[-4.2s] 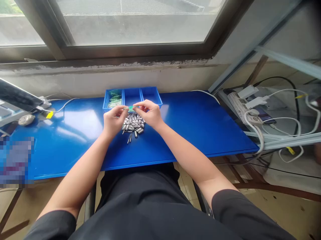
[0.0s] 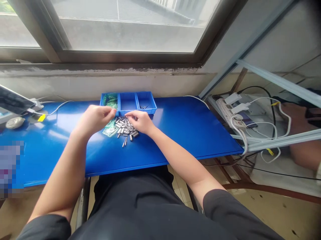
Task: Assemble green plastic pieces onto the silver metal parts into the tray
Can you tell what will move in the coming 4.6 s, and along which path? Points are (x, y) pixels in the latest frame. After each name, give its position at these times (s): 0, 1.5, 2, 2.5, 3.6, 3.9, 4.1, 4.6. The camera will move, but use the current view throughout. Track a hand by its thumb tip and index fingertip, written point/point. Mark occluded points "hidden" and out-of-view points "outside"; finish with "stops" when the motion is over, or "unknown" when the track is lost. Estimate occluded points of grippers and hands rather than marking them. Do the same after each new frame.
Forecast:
small green plastic bag: (110, 126) (114, 124) (114, 126) (120, 115) (124, 116) (124, 115) (124, 113) (124, 111)
left hand: (115, 113)/(110, 122) (117, 123)/(116, 125) (117, 124)/(116, 126) (114, 113)/(113, 115) (120, 117)/(118, 118) (119, 116)/(118, 116) (118, 114)/(117, 115) (119, 116)/(117, 115)

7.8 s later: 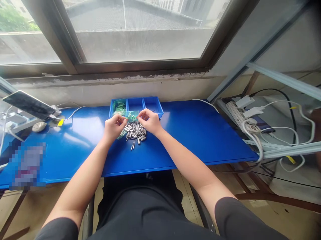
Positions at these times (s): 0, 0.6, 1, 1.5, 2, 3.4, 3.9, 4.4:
small green plastic bag: (132, 117) (130, 117) (131, 118) (129, 115) (133, 118) (131, 127) (133, 123) (131, 123)
left hand: (127, 120)/(122, 124) (126, 120)/(122, 119) (127, 120)/(122, 121) (125, 119)/(119, 120) (130, 121)/(126, 113) (126, 129)/(125, 127) (130, 126)/(128, 125) (128, 122)/(126, 123)
right hand: (137, 117)/(139, 118) (136, 119)/(136, 115) (136, 118)/(136, 115) (134, 116)/(133, 114) (137, 119)/(136, 116) (136, 125)/(136, 126) (138, 121)/(137, 122) (136, 122)/(136, 122)

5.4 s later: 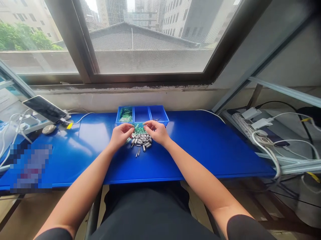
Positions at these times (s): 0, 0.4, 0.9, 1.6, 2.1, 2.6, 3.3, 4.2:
left hand: (135, 130)/(134, 129) (135, 129)/(133, 129) (135, 130)/(133, 131) (135, 129)/(133, 129) (134, 129)/(133, 128) (135, 129)/(133, 122) (132, 127)/(134, 128) (136, 131)/(136, 131)

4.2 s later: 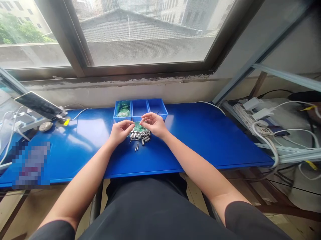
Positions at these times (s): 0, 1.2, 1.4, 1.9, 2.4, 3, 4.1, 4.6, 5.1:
small green plastic bag: (138, 127) (135, 118) (127, 112) (124, 110) hidden hidden hidden hidden hidden
small pale green plastic bag: (126, 134) (126, 134) (126, 134) (126, 134) (126, 134) (128, 135) (128, 138) (140, 122) (140, 122)
left hand: (134, 126)/(135, 125) (132, 125)/(133, 122) (124, 117)/(123, 115) (125, 119)/(125, 114) (123, 119)/(125, 117) (122, 118)/(125, 118) (125, 121)/(128, 121) (174, 166)/(179, 165) unknown
right hand: (139, 124)/(142, 119) (140, 123)/(140, 122) (140, 127)/(138, 125) (132, 139)/(129, 131) (132, 137)/(129, 136) (128, 141)/(125, 138) (132, 136)/(126, 133) (142, 120)/(141, 115) (141, 120)/(140, 115)

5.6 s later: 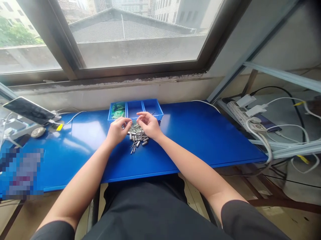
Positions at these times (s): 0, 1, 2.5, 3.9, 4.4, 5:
small pale green plastic bag: (134, 127) (133, 126) (133, 123) (132, 119) stops
right hand: (136, 120)/(136, 115) (135, 122)/(135, 123) (135, 121)/(137, 119) (136, 121)/(135, 121) (136, 120)/(141, 118) (137, 120)/(137, 121)

